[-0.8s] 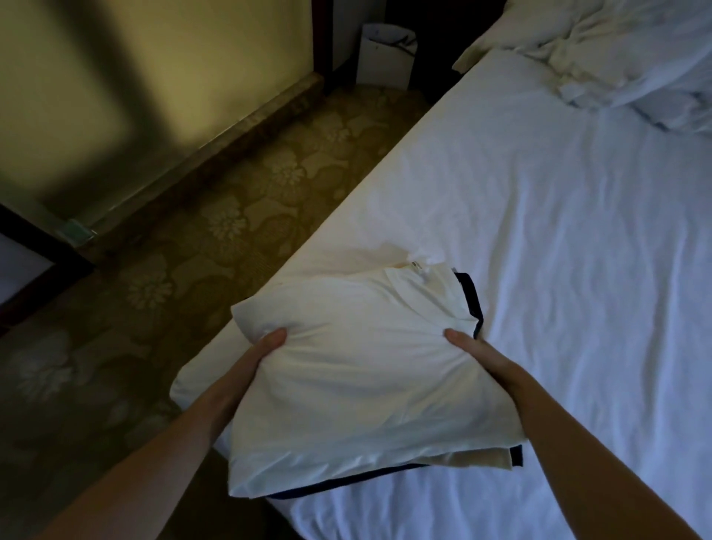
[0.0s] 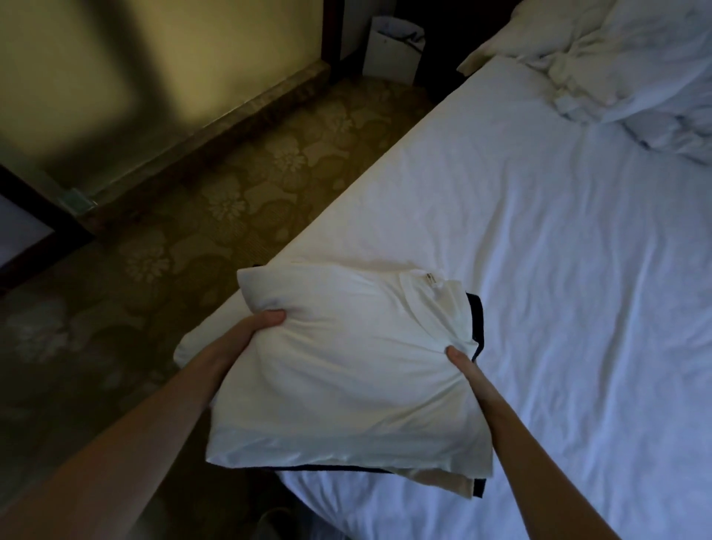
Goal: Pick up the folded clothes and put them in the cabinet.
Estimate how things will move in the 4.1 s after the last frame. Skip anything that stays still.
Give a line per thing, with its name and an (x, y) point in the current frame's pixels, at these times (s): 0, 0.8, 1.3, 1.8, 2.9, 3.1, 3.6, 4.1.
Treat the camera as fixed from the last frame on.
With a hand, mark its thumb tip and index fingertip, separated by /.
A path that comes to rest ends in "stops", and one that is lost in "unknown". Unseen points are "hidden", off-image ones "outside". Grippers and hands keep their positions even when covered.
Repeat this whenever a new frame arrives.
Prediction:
stack of folded clothes with white shirt on top: (354, 373) (161, 259) outside hidden hidden hidden hidden hidden
left hand: (293, 323)/(297, 312) outside unknown
right hand: (445, 349)/(440, 337) (322, 125)/(348, 154) unknown

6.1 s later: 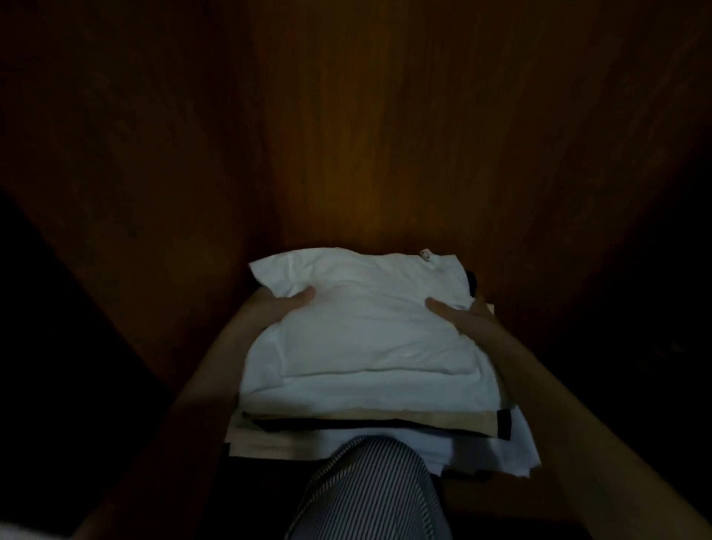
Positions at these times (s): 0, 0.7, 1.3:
stack of folded clothes with white shirt on top: (373, 340) (377, 316) (369, 319)
left hand: (319, 283)/(302, 283) (318, 240)/(272, 194) (367, 307)/(344, 268)
right hand: (428, 291)/(464, 288) (431, 263)/(473, 235) (383, 330)/(402, 305)

